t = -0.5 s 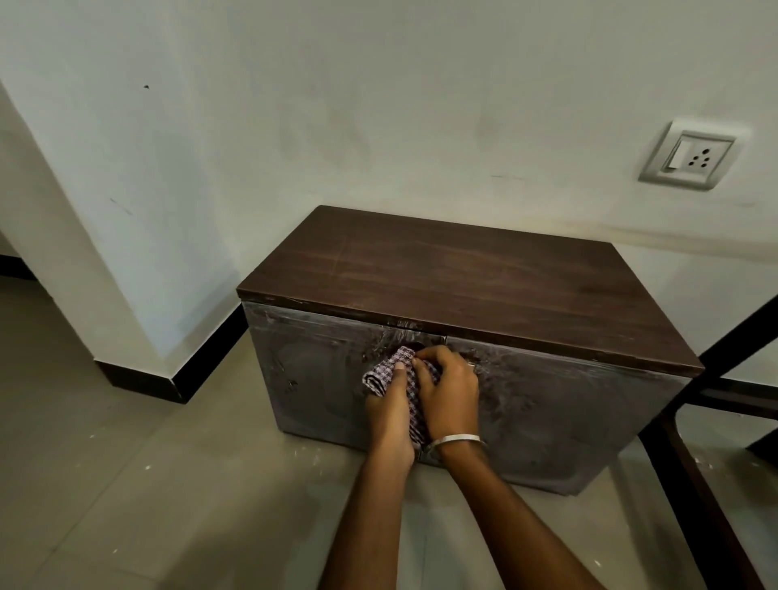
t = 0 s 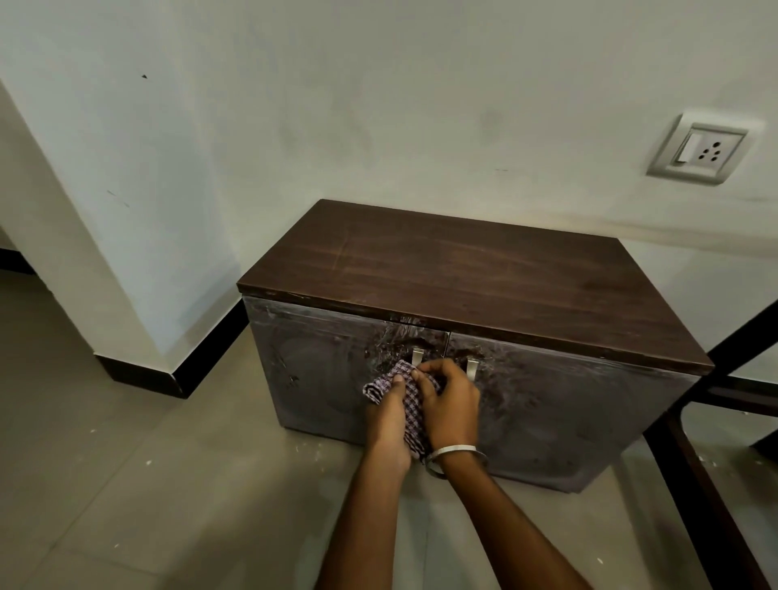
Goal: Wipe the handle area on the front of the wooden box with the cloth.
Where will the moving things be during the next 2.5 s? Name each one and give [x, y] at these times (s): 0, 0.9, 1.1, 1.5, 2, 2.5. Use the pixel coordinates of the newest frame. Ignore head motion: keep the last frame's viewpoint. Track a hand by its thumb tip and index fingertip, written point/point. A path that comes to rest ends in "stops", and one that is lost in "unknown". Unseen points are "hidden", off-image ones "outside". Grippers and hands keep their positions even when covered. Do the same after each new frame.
purple and white checkered cloth: [404, 397] [406, 403] [404, 405] [401, 422] [440, 336] [604, 226]
left hand: [403, 378]/[414, 390] [411, 397]/[411, 401] [412, 398]/[410, 403] [399, 393]/[388, 395] [441, 291]/[417, 284] [617, 195]/[558, 166]
right hand: [419, 372]/[418, 370] [418, 387]/[426, 386] [418, 390]/[426, 391] [401, 413]/[408, 404] [450, 316]/[457, 306] [626, 206]/[638, 199]

